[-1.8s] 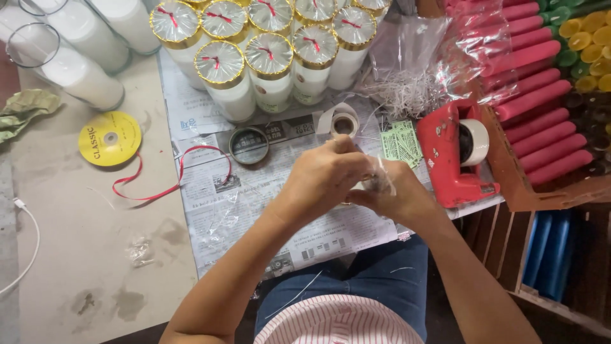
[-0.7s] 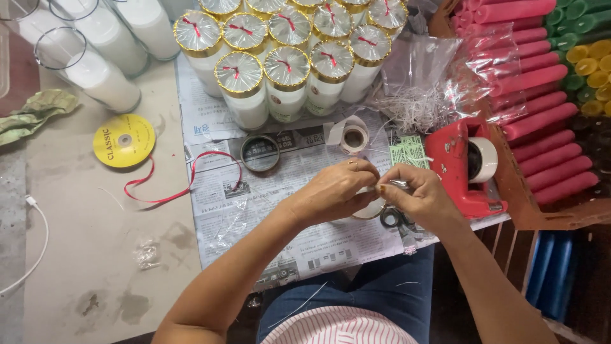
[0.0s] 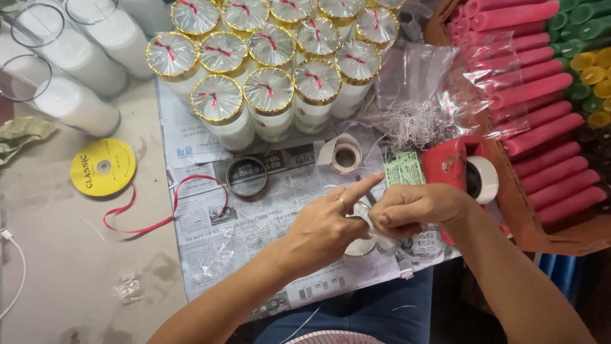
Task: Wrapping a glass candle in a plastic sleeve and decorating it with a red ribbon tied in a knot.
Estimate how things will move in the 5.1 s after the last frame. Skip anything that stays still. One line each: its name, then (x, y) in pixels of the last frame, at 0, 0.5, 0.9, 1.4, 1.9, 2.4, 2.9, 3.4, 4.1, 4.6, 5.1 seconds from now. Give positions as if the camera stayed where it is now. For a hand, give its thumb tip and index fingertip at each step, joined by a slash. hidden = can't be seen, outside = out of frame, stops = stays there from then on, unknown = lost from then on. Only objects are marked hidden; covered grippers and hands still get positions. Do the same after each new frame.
white glass candle with gold rim in plastic sleeve: (357, 235) (356, 230) (360, 236) (357, 233) (401, 252) outside (351, 246) (346, 234) (398, 256) outside (366, 243)
short white string: (391, 215) (390, 215) (361, 210) (380, 226) (425, 245) (504, 278) (364, 229) (361, 216) hidden hidden (378, 263)
left hand: (374, 227)/(359, 230) (372, 225)/(360, 233) (360, 222)/(354, 233) (361, 220)/(360, 230) (407, 243)/(407, 248) outside (356, 235)/(354, 246) (334, 223)/(354, 227) (395, 243)/(399, 250) outside (357, 230)/(360, 242)
right hand: (377, 217)/(406, 240) (400, 210)/(392, 210) (364, 212)/(361, 212) (385, 225)/(380, 229) (370, 283)/(376, 299) (470, 295)/(459, 279) (373, 225)/(371, 232) (382, 197)/(382, 203) (366, 286)/(370, 289) (471, 262)/(467, 274) (402, 268)/(393, 273)

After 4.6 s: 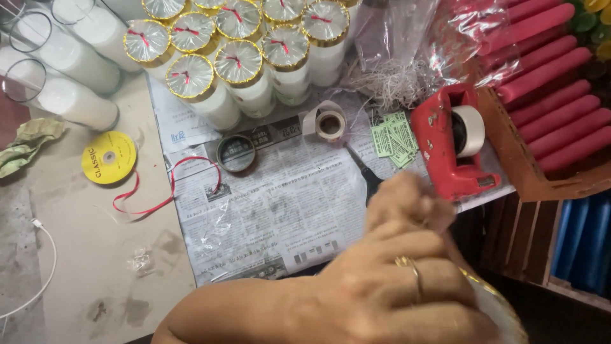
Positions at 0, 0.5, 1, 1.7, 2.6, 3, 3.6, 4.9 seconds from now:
white glass candle with gold rim in plastic sleeve: (482, 311) (336, 193) (327, 188) (340, 192) (334, 189) stops
short white string: hidden (355, 215) (365, 201) (331, 228) (306, 171) (312, 166) (311, 176) (328, 165)
left hand: (433, 328)/(463, 313) (326, 182)/(333, 195) (321, 182)/(320, 178) (329, 159)/(330, 171) (305, 179)/(310, 185) (303, 177)/(308, 177) (309, 176)/(312, 180) (308, 208)/(310, 215)
right hand: (431, 196)/(433, 211) (377, 217)/(371, 223) (378, 193)/(369, 207) (337, 241)/(335, 244) (304, 156)/(315, 157) (313, 156)/(319, 156) (311, 179)/(323, 175) (338, 142)/(341, 143)

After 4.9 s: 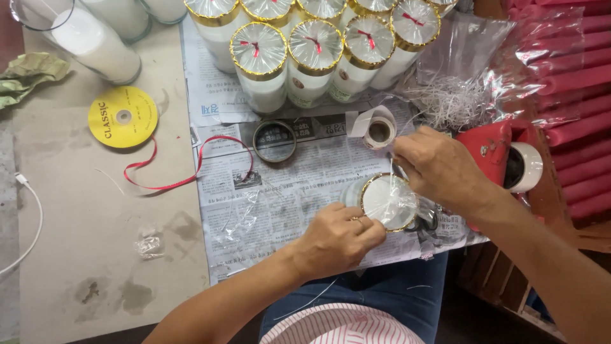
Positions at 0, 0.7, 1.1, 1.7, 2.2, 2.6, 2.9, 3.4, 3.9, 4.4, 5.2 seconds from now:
black-handled scissors: (423, 212) (423, 212) (423, 212) (442, 237) (423, 262) (431, 274) (418, 251) (401, 233) (386, 188) stops
yellow ribbon spool: (123, 117) (123, 117) (123, 117) (123, 117) (123, 117) (123, 117) (123, 117) (123, 117) (123, 117) (123, 117) (137, 125)
thin red ribbon: (199, 167) (199, 167) (199, 167) (199, 167) (199, 167) (199, 167) (199, 167) (196, 171) (265, 193) (286, 209) (283, 196)
short white string: (391, 182) (402, 197) (397, 220) (384, 197) (381, 219) (367, 210) hidden hidden hidden hidden hidden
left hand: (375, 228)/(370, 233) (395, 224)/(391, 230) (398, 236)/(394, 237) (381, 198)/(377, 203) (386, 229)/(381, 233) (380, 222)/(376, 224) (380, 247)/(373, 249) (247, 191)/(239, 186) (346, 256)/(345, 254) (383, 283)/(381, 282) (401, 246)/(397, 241)
right hand: (398, 158)/(402, 159) (398, 153)/(399, 164) (433, 185)/(426, 184) (438, 263)/(442, 227) (439, 288)/(398, 260) (465, 285)/(409, 278) (441, 284)/(409, 261) (402, 231)/(412, 216) (364, 260)/(364, 243) (383, 270)/(381, 264) (406, 247)/(405, 245)

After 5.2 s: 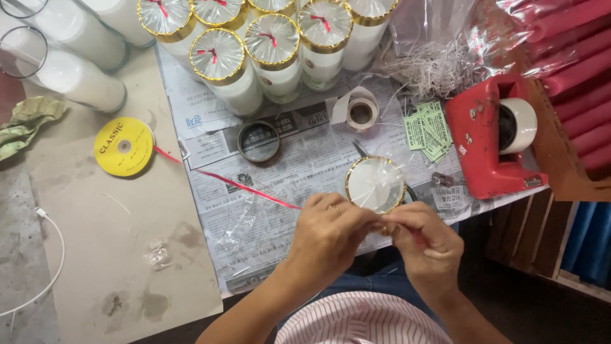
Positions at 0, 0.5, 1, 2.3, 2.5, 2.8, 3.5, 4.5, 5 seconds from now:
black-handled scissors: (384, 176) (384, 176) (384, 176) (384, 176) (384, 176) (384, 176) (384, 176) (449, 226) (387, 231)
thin red ribbon: (253, 191) (250, 169) (248, 151) (250, 148) (253, 147) (255, 152) (267, 151) (254, 177) (237, 185)
left hand: (380, 224)/(375, 219) (377, 191)/(375, 172) (366, 184)/(373, 184) (365, 184)/(362, 167) (364, 178)/(371, 167) (368, 169)/(367, 175) (376, 195)/(372, 203) (354, 184)/(356, 177) (345, 195)/(336, 200)
right hand: (390, 224)/(388, 222) (411, 192)/(410, 196) (377, 167)/(379, 170) (375, 174)/(378, 171) (378, 176)/(380, 170) (383, 167)/(377, 165) (378, 148)/(375, 145) (438, 260)/(433, 221) (399, 262)/(375, 233)

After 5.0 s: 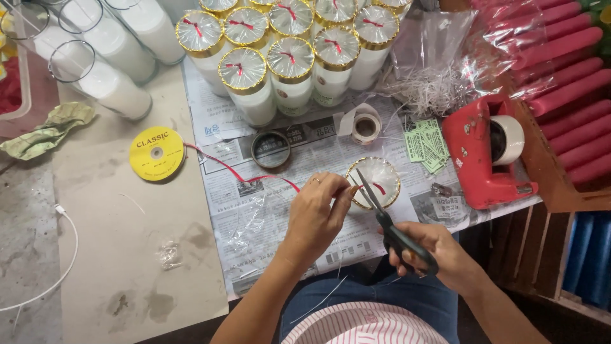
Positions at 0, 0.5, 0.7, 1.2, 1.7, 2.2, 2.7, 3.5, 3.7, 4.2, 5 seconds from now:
white glass candle with gold rim in plastic sleeve: (370, 184) (370, 184) (370, 184) (372, 188) (379, 188) (370, 184) (252, 158) (205, 86) stops
plain white glass candle: (105, 84) (105, 84) (105, 84) (105, 84) (105, 84) (105, 84) (105, 84) (105, 84) (105, 84) (133, 143) (370, 184)
black-handled scissors: (391, 229) (454, 239) (457, 221) (414, 193) (423, 200) (422, 200) (413, 197) (419, 198) (419, 199) (411, 195) (421, 224)
left hand: (354, 190)/(346, 195) (353, 192)/(347, 158) (374, 189)/(385, 162) (390, 168)/(385, 167) (408, 176)/(398, 176) (375, 230)/(341, 164) (289, 169)/(224, 137) (174, 94)/(138, 90) (128, 73)/(51, 87) (169, 147)/(97, 134) (370, 202)/(361, 173)
right hand: (404, 255)/(380, 233) (461, 276)/(443, 225) (463, 263)/(453, 209) (433, 220)/(414, 177) (435, 221)/(416, 180) (430, 221)/(431, 198) (416, 223)/(421, 199) (425, 224)/(422, 200) (423, 222)/(426, 197) (418, 220)/(421, 197) (441, 260)/(439, 215)

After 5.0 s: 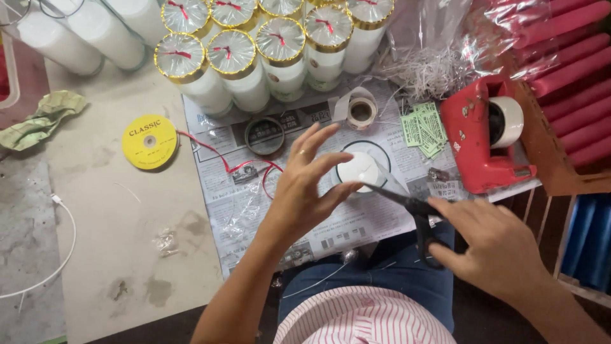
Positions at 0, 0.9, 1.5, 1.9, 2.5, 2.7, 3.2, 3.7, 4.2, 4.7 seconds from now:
black-handled scissors: (414, 208) (444, 196) (407, 182) (412, 184) stops
small green paper label: hidden hidden hidden hidden hidden hidden (420, 133) (420, 133) (417, 143) (430, 193)
left hand: (361, 187)/(352, 158) (359, 165)/(339, 172) (339, 265)/(338, 237) (349, 211)/(327, 160) (365, 197)/(335, 155) (364, 197)/(335, 158) (363, 197)/(335, 159) (365, 199)/(335, 159) (366, 199)/(334, 157) (359, 180)/(354, 160)
right hand: (434, 244)/(432, 199) (466, 224)/(451, 185) (415, 206)/(417, 186) (382, 210)/(387, 183) (414, 149)/(427, 142) (411, 146)/(423, 142) (411, 140)/(426, 132) (416, 143)/(423, 139) (435, 145)/(429, 147) (443, 203)/(442, 180)

